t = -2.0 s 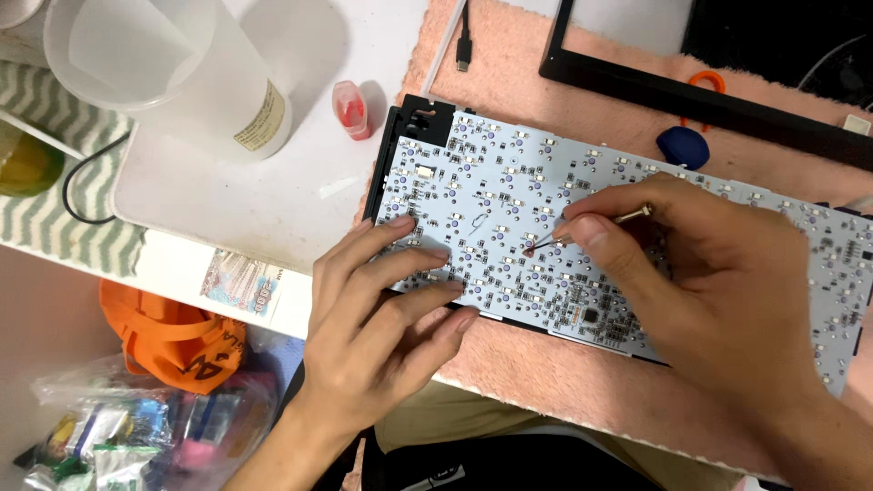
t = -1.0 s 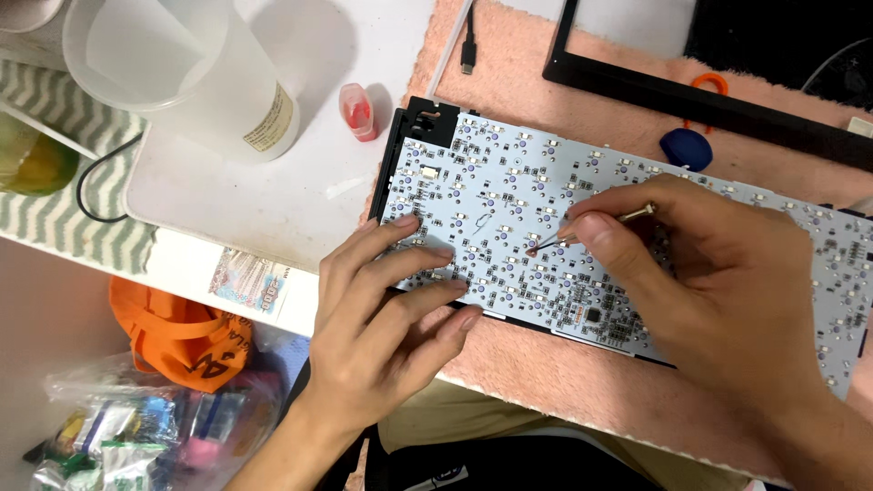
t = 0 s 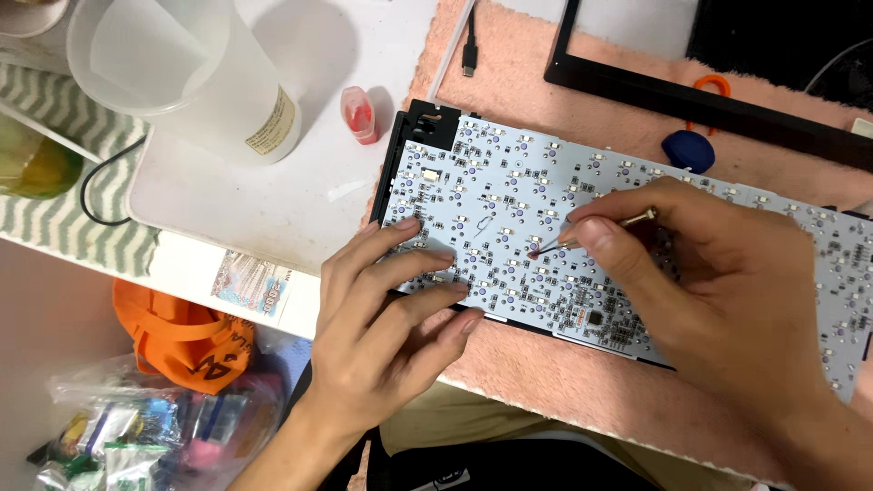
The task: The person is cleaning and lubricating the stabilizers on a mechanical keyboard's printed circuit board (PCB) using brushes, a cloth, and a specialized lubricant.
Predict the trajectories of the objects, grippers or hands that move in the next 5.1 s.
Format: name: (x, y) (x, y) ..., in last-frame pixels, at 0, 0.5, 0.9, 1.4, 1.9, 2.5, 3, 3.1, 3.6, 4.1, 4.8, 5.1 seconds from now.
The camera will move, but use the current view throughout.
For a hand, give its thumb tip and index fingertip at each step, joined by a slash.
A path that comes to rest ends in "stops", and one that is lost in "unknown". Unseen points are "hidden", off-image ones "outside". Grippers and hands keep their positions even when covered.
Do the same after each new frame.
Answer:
small silver precision screwdriver: (593, 233) (599, 232) (598, 233) (600, 230) (600, 224) (602, 224) (612, 241) (613, 256) (566, 264) (559, 266) stops
right hand: (581, 221)/(578, 227) (591, 220)/(583, 225) (589, 220)/(585, 226) (589, 218)/(584, 223) (597, 214)/(584, 215) (594, 212)/(587, 212) (605, 229)/(593, 230) (605, 247)/(591, 238) (571, 324)/(572, 299) (570, 327)/(559, 302) (572, 333)/(561, 304) (574, 335)/(557, 304)

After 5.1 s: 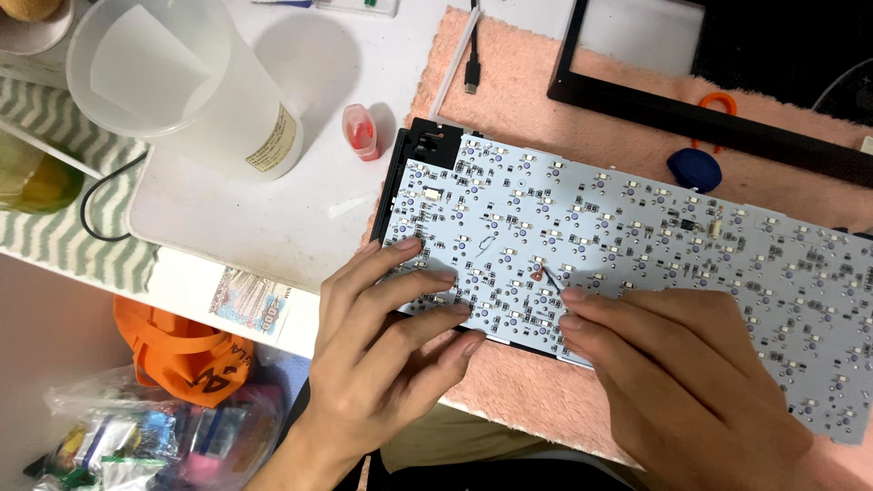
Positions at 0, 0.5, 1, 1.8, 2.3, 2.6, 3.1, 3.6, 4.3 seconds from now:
small silver precision screwdriver: (561, 291) (561, 288) (559, 288) (561, 294) (559, 291) (573, 300) (562, 303) (561, 305) (562, 310)
right hand: (577, 359)/(560, 327) (585, 355)/(562, 327) (582, 351)/(561, 327) (579, 362)/(561, 329) (575, 365)/(561, 328) (566, 356)/(574, 323) (548, 347)/(558, 333) (553, 350)/(562, 336) (556, 353)/(563, 339)

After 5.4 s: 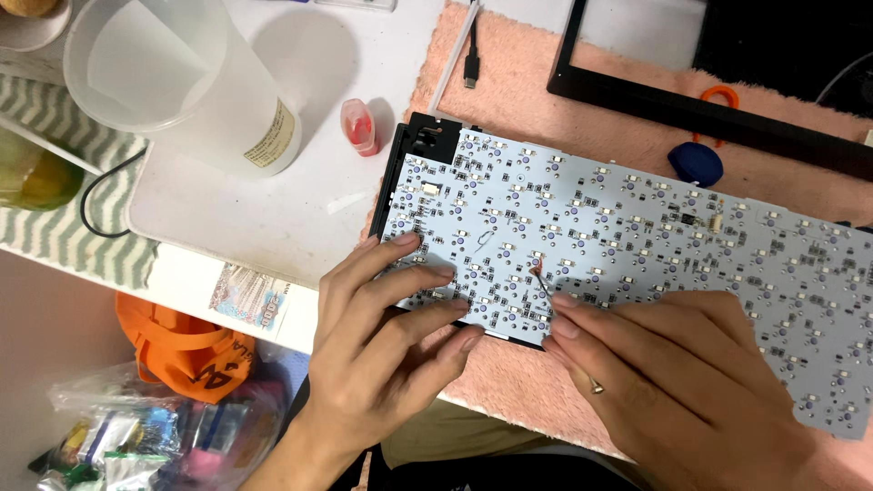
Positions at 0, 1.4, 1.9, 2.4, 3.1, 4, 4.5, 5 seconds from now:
right hand: (550, 350)/(556, 336) (559, 357)/(558, 330) (577, 360)/(543, 336) (563, 360)/(549, 324) (589, 360)/(557, 337) (580, 347)/(550, 345) (575, 342)/(550, 339) (568, 342)/(550, 338)

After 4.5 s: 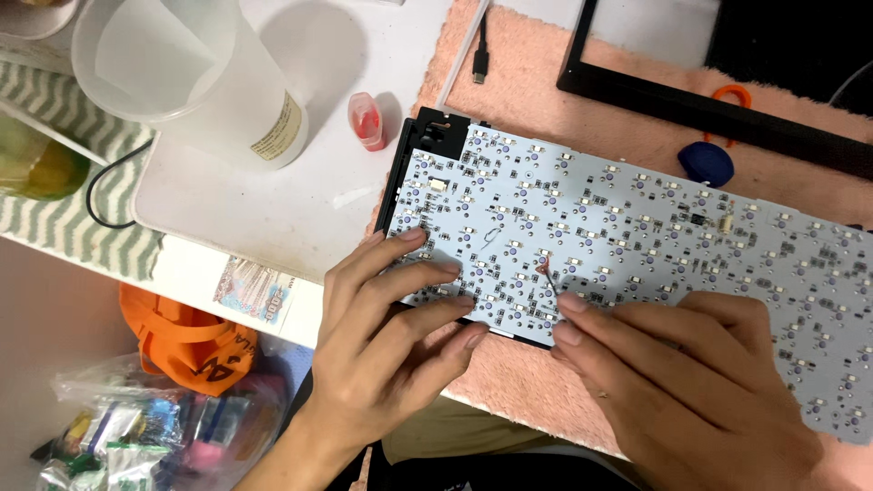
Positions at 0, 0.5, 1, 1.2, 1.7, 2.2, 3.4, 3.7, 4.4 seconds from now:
right hand: (584, 341)/(559, 338) (576, 341)/(558, 336) (591, 341)/(558, 335) (606, 345)/(558, 334) (588, 338)/(558, 337) (594, 337)/(556, 340) (579, 339)/(554, 338) (603, 343)/(558, 339) (593, 335)/(565, 338)

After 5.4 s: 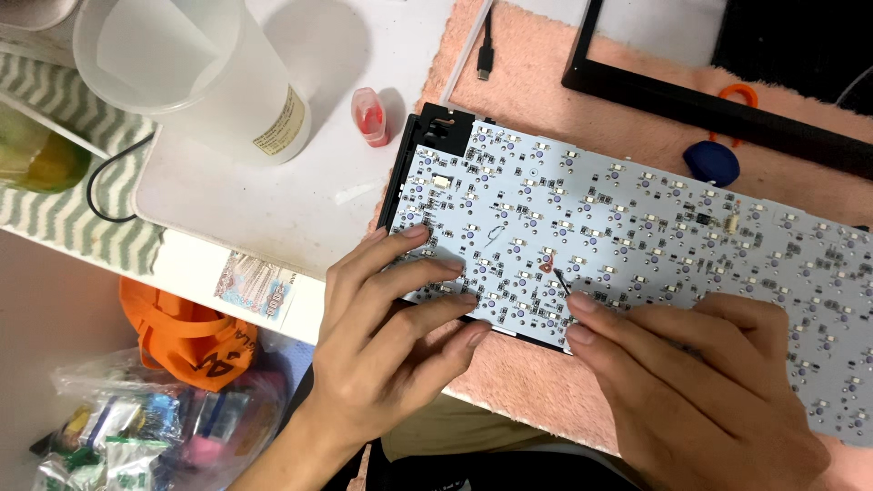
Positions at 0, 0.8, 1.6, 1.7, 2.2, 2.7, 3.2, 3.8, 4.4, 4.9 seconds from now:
small silver precision screwdriver: (569, 295) (558, 298) (555, 295) (563, 292) (562, 290) (566, 290) (583, 315) (573, 325) (576, 328) (579, 330)
right hand: (593, 340)/(570, 336) (594, 337)/(561, 343) (595, 347)/(557, 341) (584, 340)/(557, 339) (600, 336)/(560, 337) (583, 336)/(565, 333) (581, 349)/(596, 328) (560, 344)/(578, 354) (561, 321)/(599, 363) (563, 330)/(607, 376)

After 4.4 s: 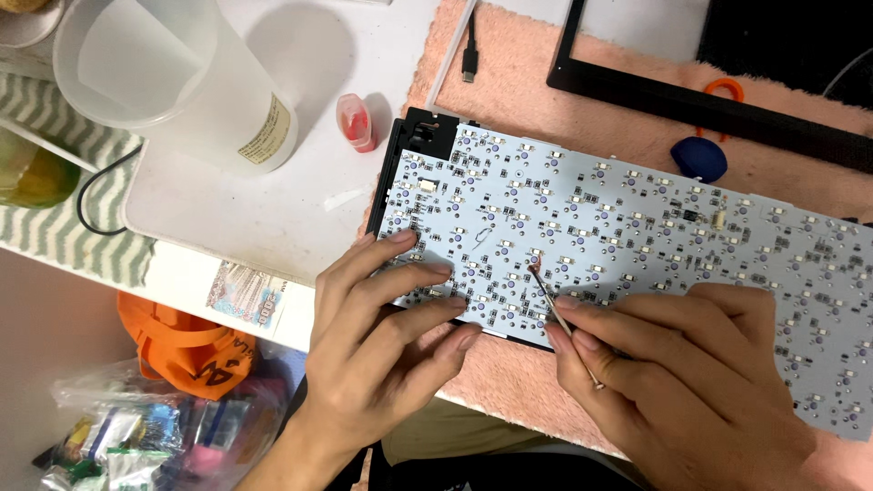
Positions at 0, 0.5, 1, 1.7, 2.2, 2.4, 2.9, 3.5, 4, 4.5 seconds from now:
right hand: (550, 321)/(587, 362) (552, 329)/(596, 375) (558, 341)/(591, 360) (551, 322)/(591, 357) (551, 330)/(602, 371) (554, 331)/(591, 360) (559, 325)/(598, 362) (554, 326)/(587, 361) (553, 320)/(591, 369) (560, 328)/(592, 363)

